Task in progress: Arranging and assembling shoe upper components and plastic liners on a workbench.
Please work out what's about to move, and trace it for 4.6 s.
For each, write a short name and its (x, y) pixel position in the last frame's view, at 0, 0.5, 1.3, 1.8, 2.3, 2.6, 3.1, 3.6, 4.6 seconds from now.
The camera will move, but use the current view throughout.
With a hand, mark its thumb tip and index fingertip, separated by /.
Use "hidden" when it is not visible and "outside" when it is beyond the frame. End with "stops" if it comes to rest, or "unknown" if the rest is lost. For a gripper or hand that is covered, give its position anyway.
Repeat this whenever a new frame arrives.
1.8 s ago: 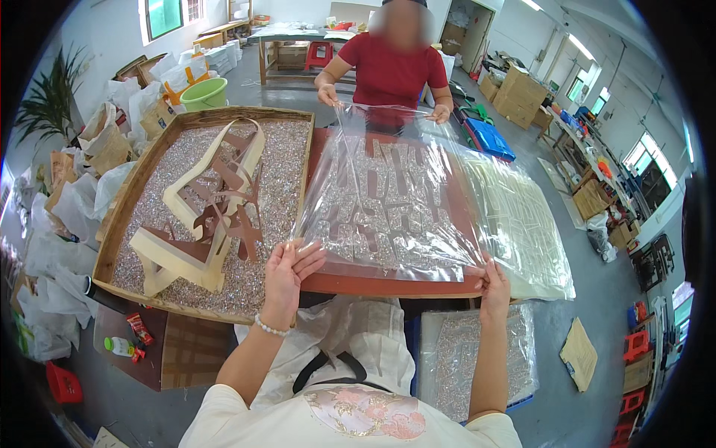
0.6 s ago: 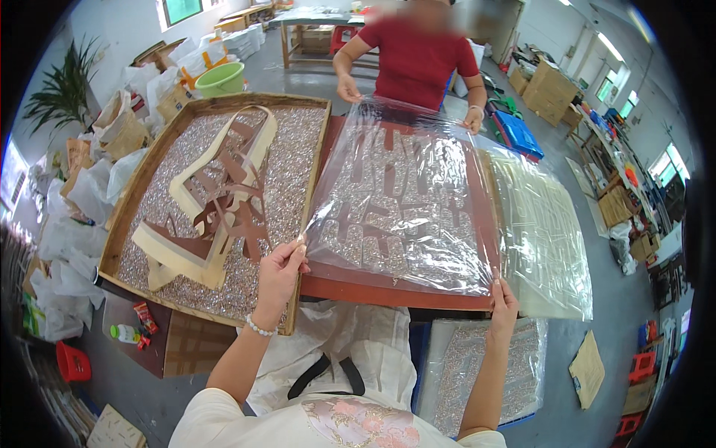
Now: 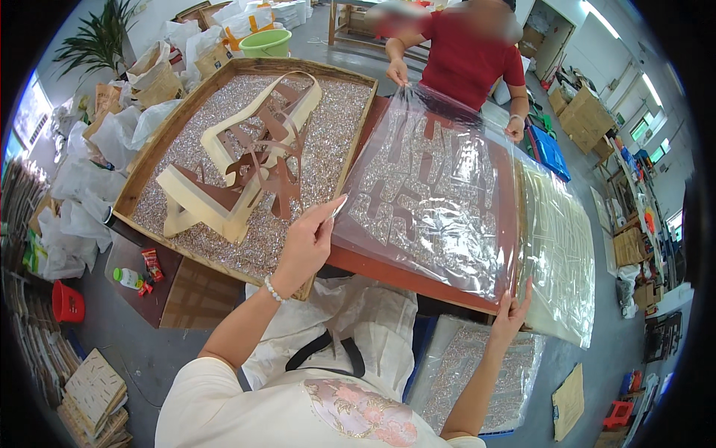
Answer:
left hand: (331, 221)/(342, 198) (338, 220)/(351, 208) (336, 220)/(348, 202) (344, 221)/(353, 204) (353, 221)/(359, 208) (352, 225)/(357, 212) (348, 222)/(350, 205) (401, 194)/(388, 171) (392, 234)/(369, 205)
right hand: (509, 292)/(529, 279) (508, 277)/(517, 264) (501, 273)/(502, 263) (502, 271)/(502, 262) (500, 268)/(500, 260) (496, 268)/(496, 261) (495, 274)/(497, 269) (427, 227)/(437, 210) (469, 195)/(484, 188)

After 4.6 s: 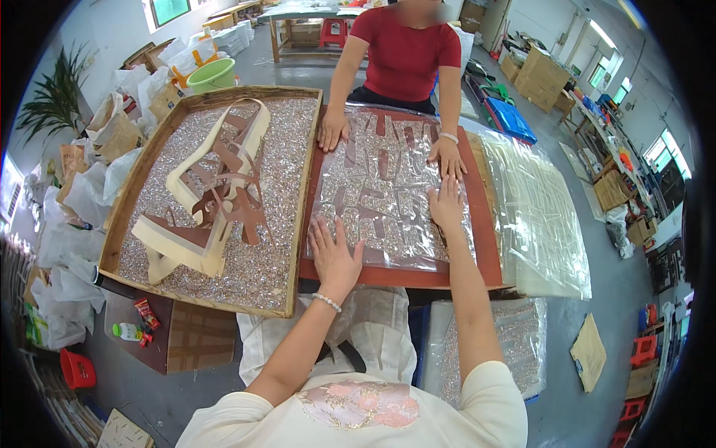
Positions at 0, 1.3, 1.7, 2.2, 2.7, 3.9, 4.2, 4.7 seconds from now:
clear plastic film: (389, 185) (525, 226) (581, 327) (505, 349) (503, 344) (502, 331) stops
rhinestone-covered pattern sheet: (389, 186) (508, 223) (576, 329) (502, 349) (500, 344) (502, 331) stops
wooden tray of rhinestones and cutouts: (217, 193) (217, 193) (217, 193) (217, 193) (217, 193) (217, 193) (207, 210) (206, 203)
left hand: (361, 243)/(333, 219) (428, 233)/(434, 232) (512, 299)/(515, 300) (466, 304)/(464, 305) (453, 300)/(455, 288) (360, 338)/(365, 326) (225, 320)/(238, 310) (175, 290)/(171, 284)
right hand: (432, 187)/(446, 177) (571, 210)/(568, 209) (596, 389)/(592, 386) (513, 396)/(510, 397) (500, 393)/(505, 398) (407, 284)/(410, 268) (280, 236)/(298, 212) (272, 233)/(288, 207)

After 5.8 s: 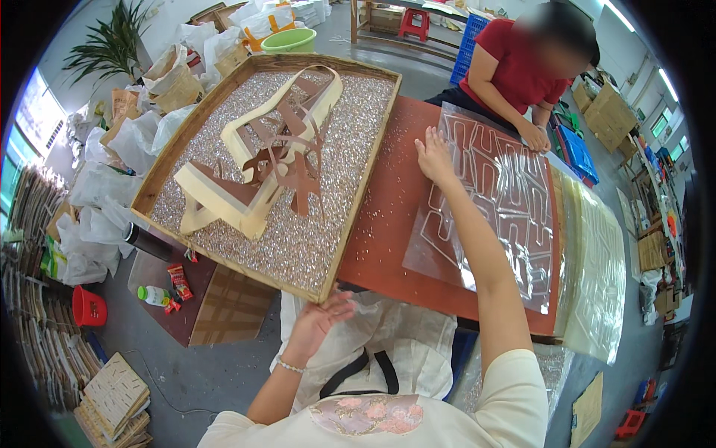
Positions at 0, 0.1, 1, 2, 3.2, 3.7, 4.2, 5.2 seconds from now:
wooden tray of rhinestones and cutouts: (274, 162) (274, 167) (288, 155) (289, 154) hidden (288, 158) (292, 156) (295, 163)
handful of loose rhinestones: (378, 202) (378, 202) (388, 178) (393, 167) (406, 190) (384, 204) (395, 200) (379, 217)
left hand: (321, 310)/(329, 288) (330, 316)/(338, 290) (315, 323)/(323, 283) (311, 318)/(320, 274) unknown
right hand: (416, 141)/(430, 127) (414, 131)/(428, 119) (384, 130)/(380, 115) (346, 193)/(345, 176) (367, 227)/(350, 209) (350, 258)/(344, 228) (335, 214)/(334, 194) (367, 244)/(369, 216)

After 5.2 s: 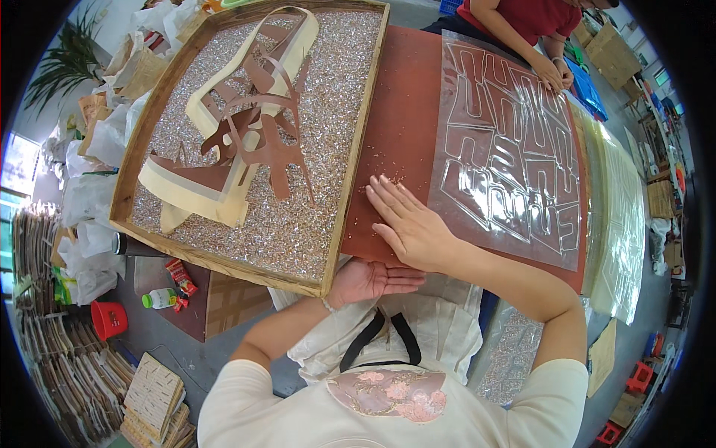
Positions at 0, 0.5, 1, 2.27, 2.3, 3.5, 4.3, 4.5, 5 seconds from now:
handful of loose rhinestones: (392, 179) (376, 191) (383, 205) (384, 225) (384, 226) hidden (309, 353) hidden hidden
left hand: (382, 240)/(415, 255) (391, 232)/(423, 255) (383, 232)/(415, 243) (382, 228)/(412, 247) (384, 227)/(416, 247) (338, 228)/(372, 233) (290, 312)/(310, 306) (236, 286)/(282, 246) (351, 177)/(376, 113)
right hand: (381, 217)/(379, 179) (382, 220)/(376, 183) (390, 256)/(399, 215) (379, 193)/(384, 155) (382, 187)/(388, 150) (351, 292)/(358, 254) (471, 327)/(468, 314) (508, 320)/(502, 307) (574, 219)/(603, 190)

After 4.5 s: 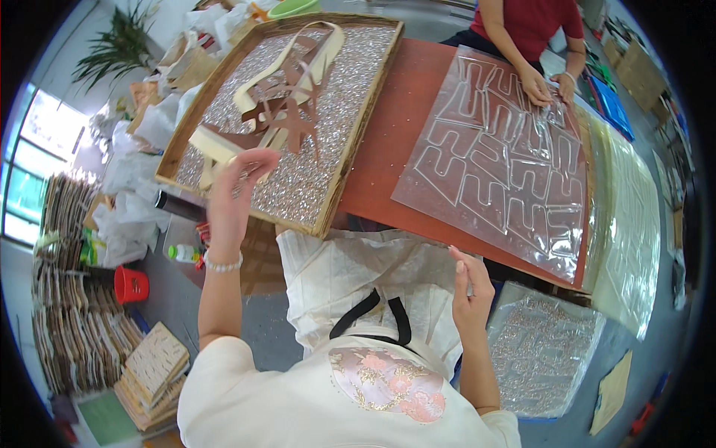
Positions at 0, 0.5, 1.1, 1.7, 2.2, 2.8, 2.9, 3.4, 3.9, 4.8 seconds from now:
translucent sheet with outlined shoe patterns: (503, 162) (503, 162) (503, 162) (490, 171) (499, 177) (496, 181) (497, 181) (498, 175) (487, 176) (494, 180)
clear plastic liner film: (503, 162) (503, 162) (503, 162) (491, 170) (504, 169) (506, 168) (507, 169) (506, 167) (499, 166) (514, 169)
left hand: (237, 159)/(270, 152) (321, 124)/(336, 85) (464, 134)/(485, 128) (477, 153)/(488, 145) (493, 136)/(512, 121) (523, 113)/(529, 103) (520, 114)/(526, 105) (519, 127)/(523, 118) (499, 95)/(507, 90) (494, 68)/(510, 66)
right hand: (462, 265)/(458, 252) (543, 187)/(570, 155) (564, 104)/(583, 95) (550, 94)/(554, 95) (554, 99)/(556, 100) (538, 122)/(539, 123) (537, 123)/(539, 123) (537, 144)/(538, 142) (534, 139)/(536, 138) (579, 137)/(562, 153)

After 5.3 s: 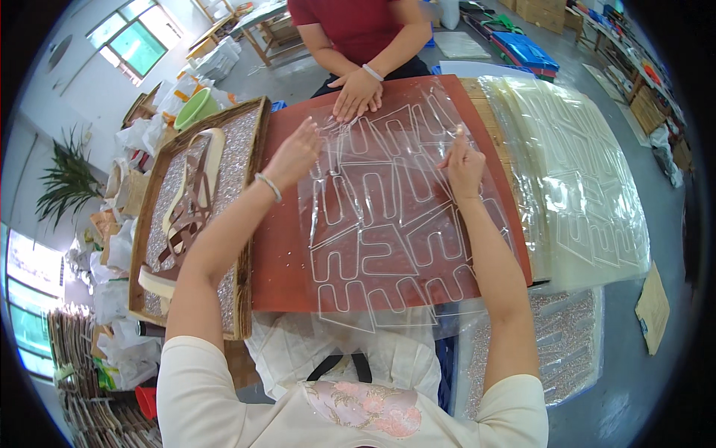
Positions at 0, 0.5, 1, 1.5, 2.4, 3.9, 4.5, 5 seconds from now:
clear plastic liner film: (394, 211) (379, 202) (378, 212) (378, 237) (339, 326) (334, 404) (311, 403) (335, 408)
left hand: (313, 153)/(321, 139) (294, 115)/(304, 102) (283, 159)/(293, 147) (314, 221)/(311, 218) (277, 338)/(275, 321) (267, 433)/(266, 420) (232, 387)/(229, 386) (265, 405)/(264, 402)
right hand: (461, 130)/(446, 161) (458, 122)/(439, 156) (466, 130)/(448, 162) (451, 170)/(440, 195) (472, 300)/(471, 314) outside outside/(468, 447) outside

